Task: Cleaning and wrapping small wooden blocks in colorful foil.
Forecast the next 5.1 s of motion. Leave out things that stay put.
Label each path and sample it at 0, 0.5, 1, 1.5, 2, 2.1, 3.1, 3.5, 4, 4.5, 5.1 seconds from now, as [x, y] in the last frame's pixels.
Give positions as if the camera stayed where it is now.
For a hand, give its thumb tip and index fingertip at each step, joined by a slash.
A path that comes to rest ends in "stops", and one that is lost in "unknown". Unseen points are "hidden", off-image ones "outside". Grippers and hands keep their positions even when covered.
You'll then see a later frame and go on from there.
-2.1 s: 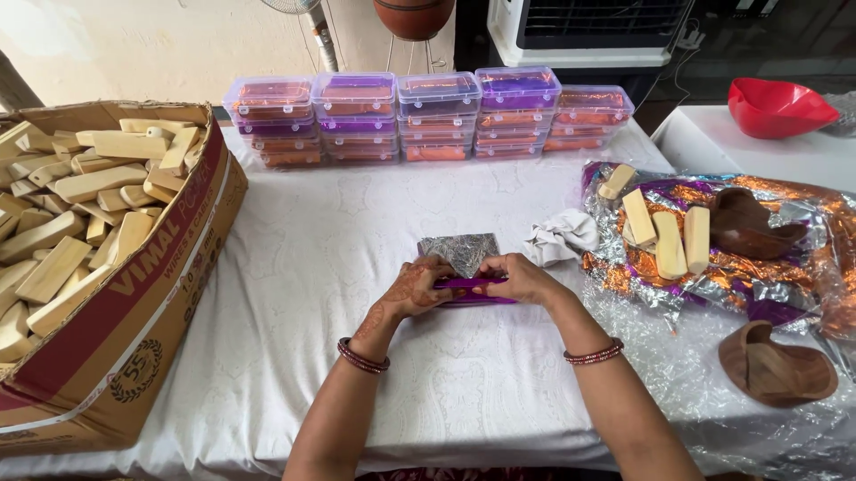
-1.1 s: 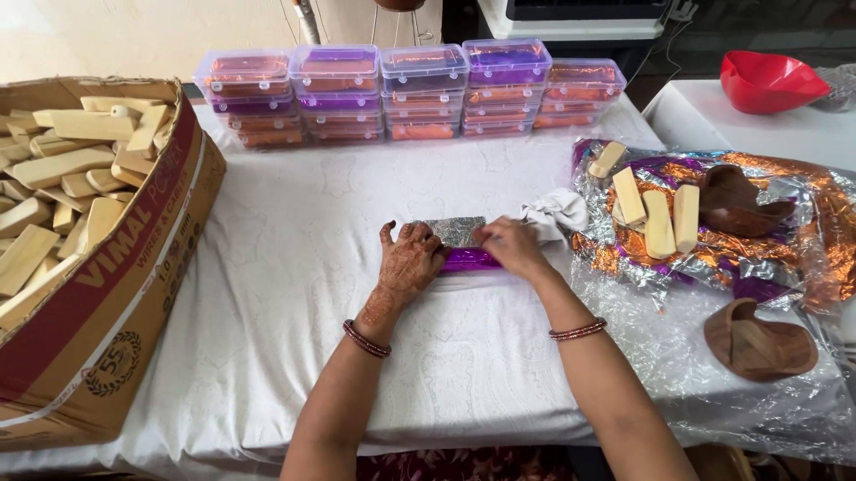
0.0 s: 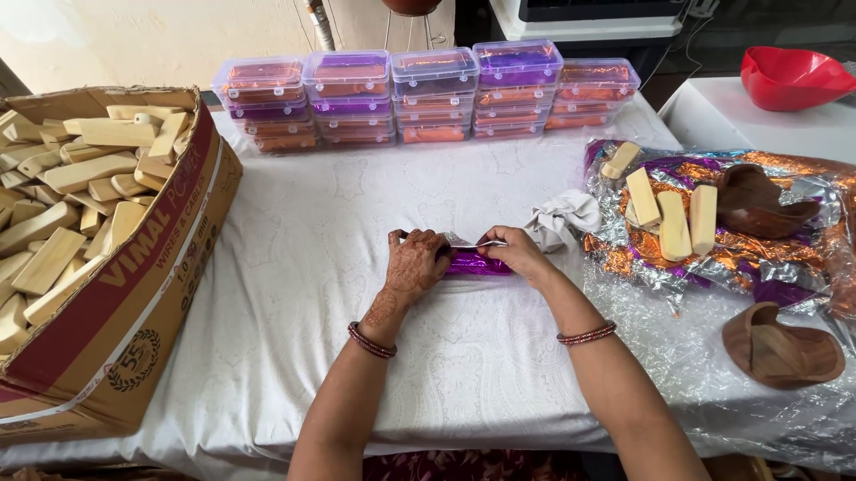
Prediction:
left hand: [453, 253]/[446, 251] [452, 251]/[444, 250] [447, 259]/[444, 240] [434, 262]/[441, 246] [443, 273]/[450, 243] [444, 272]/[446, 246] [441, 274]/[450, 258] [447, 271]/[451, 259] [433, 265]/[441, 255] [455, 275]/[459, 258] [452, 263]/[453, 259]
right hand: [479, 252]/[478, 246] [477, 247]/[493, 224] [473, 267]/[482, 245] [476, 266]/[482, 238] [480, 269]/[483, 234] [481, 268]/[482, 235] [487, 266]/[483, 257] [483, 273]/[473, 259] [488, 271]/[473, 261] [494, 272]/[475, 260] [477, 280]/[476, 263]

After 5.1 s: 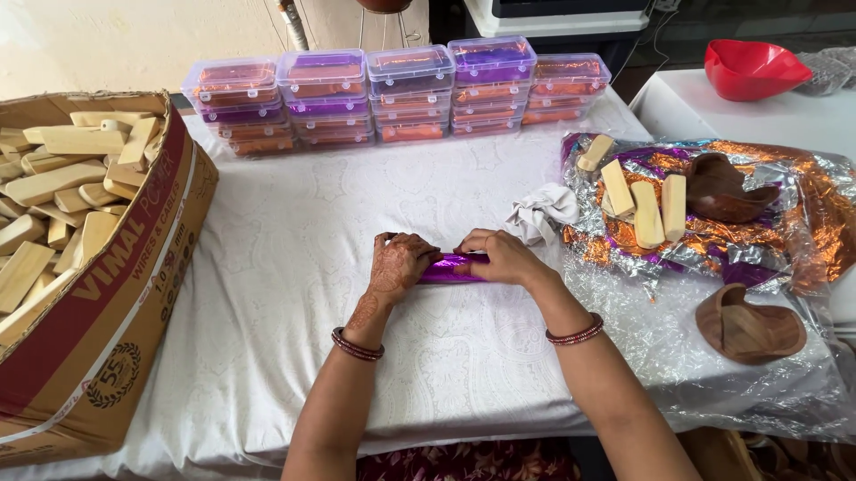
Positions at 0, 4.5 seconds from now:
purple foil-wrapped bundle: [447, 269] [489, 221]
right hand: [460, 272]/[459, 256] [488, 225]/[489, 214]

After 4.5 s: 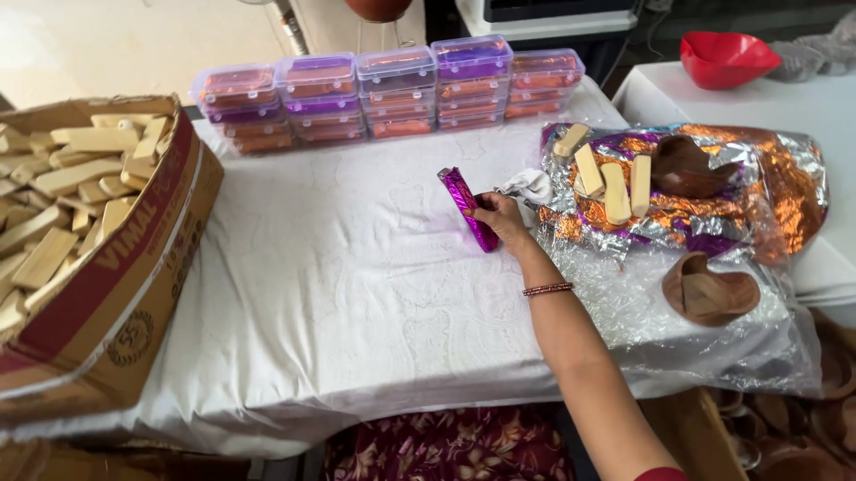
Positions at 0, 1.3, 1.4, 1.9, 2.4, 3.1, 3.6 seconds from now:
purple foil-wrapped bundle: [468, 210] [492, 197] [499, 191] [447, 222] [452, 229] [446, 228] [464, 156]
clear plastic box with hinged lid: hidden [395, 183] [408, 193] [452, 228] [453, 233] [448, 234] [451, 241]
right hand: [466, 213]/[469, 203] [491, 200]/[498, 192] [495, 197]/[503, 189] [459, 235]/[462, 211] [463, 242]/[457, 215] [459, 236]/[452, 216] [457, 254]/[458, 213]

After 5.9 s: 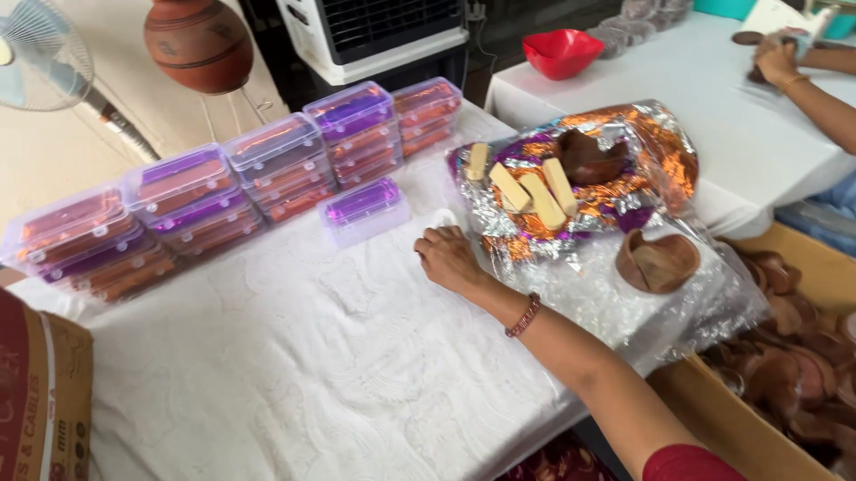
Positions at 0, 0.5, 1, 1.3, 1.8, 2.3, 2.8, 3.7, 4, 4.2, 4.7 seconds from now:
white wiping cloth: [447, 222] [447, 222] [447, 222] [447, 222] [447, 222] [392, 242] [316, 279] [370, 266] [330, 316] [362, 278] [374, 271]
pale wooden block: hidden hidden hidden hidden [338, 285] [380, 318] [378, 324] [358, 307] [368, 311] [374, 313] [383, 310]
curved pale wooden block: hidden hidden hidden hidden [298, 395] [320, 370] [274, 375] stops
right hand: [426, 258]/[421, 253] [418, 261]/[413, 243] [418, 261]/[413, 247] [416, 258]/[412, 240] [409, 256]/[411, 227] [412, 239]/[396, 229] [353, 273]/[331, 268] [384, 275]/[370, 254] [350, 345]/[337, 328] [368, 283]/[359, 267] [369, 285]/[369, 267]

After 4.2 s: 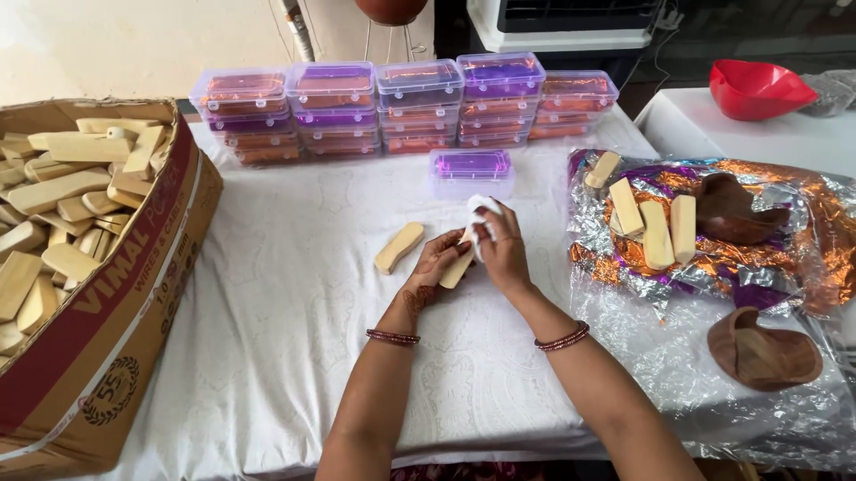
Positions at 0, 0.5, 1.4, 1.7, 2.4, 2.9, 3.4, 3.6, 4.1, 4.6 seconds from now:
white wiping cloth: [480, 216] [495, 213] [453, 227] [500, 211] [483, 217] [493, 209] [497, 207] [448, 230] [445, 226] [471, 227]
pale wooden block: [460, 262] [468, 264] [446, 211] [472, 258] [465, 245] [462, 245] [468, 250] [461, 217] [445, 212] [452, 238]
left hand: [455, 242]/[458, 226] [458, 233]/[474, 236] [428, 227]/[445, 218] [473, 246]/[481, 232] [468, 240]/[464, 217] [460, 234]/[464, 219] [467, 240]/[470, 222] [445, 228]/[457, 218] [431, 228]/[443, 210] [450, 233]/[448, 211]
right hand: [472, 231]/[471, 215] [474, 232]/[480, 218] [440, 266]/[441, 248] [485, 222]/[487, 209] [475, 231]/[481, 213] [492, 212]/[498, 198] [497, 211]/[500, 196] [444, 260]/[442, 238] [442, 262]/[443, 243] [468, 235]/[471, 223]

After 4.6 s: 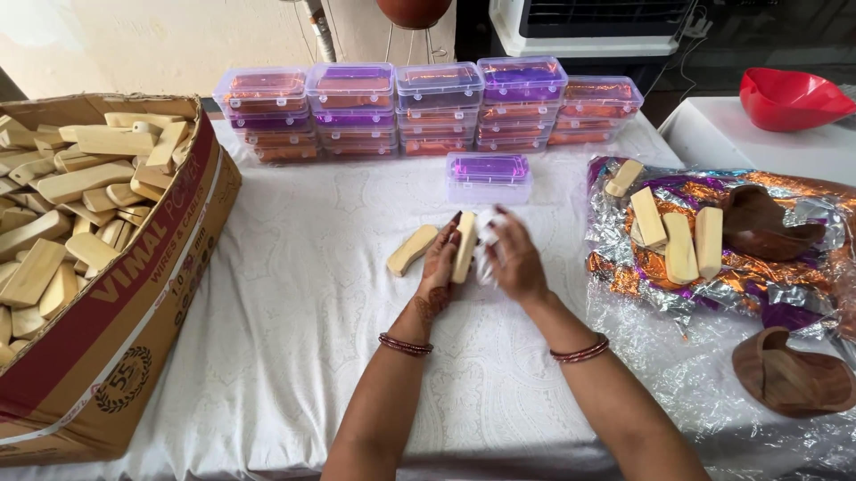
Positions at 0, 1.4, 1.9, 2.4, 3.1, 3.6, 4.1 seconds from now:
white wiping cloth: [487, 240] [493, 226] [463, 241] [451, 251] [472, 239] [481, 238] [509, 242]
pale wooden block: [464, 247] [468, 252] [463, 246] [477, 234] [505, 248] [473, 256] [484, 253]
left hand: [463, 243]/[461, 220] [439, 221]/[476, 229] [411, 223]/[467, 229] [415, 227]/[462, 235] [468, 265]/[452, 212] [469, 268]/[449, 212] [474, 269]/[463, 224]
right hand: [481, 246]/[485, 234] [490, 231]/[491, 218] [465, 247]/[459, 242] [461, 251]/[449, 255] [475, 259]/[469, 256] [488, 247]/[484, 249] [510, 239]/[507, 229]

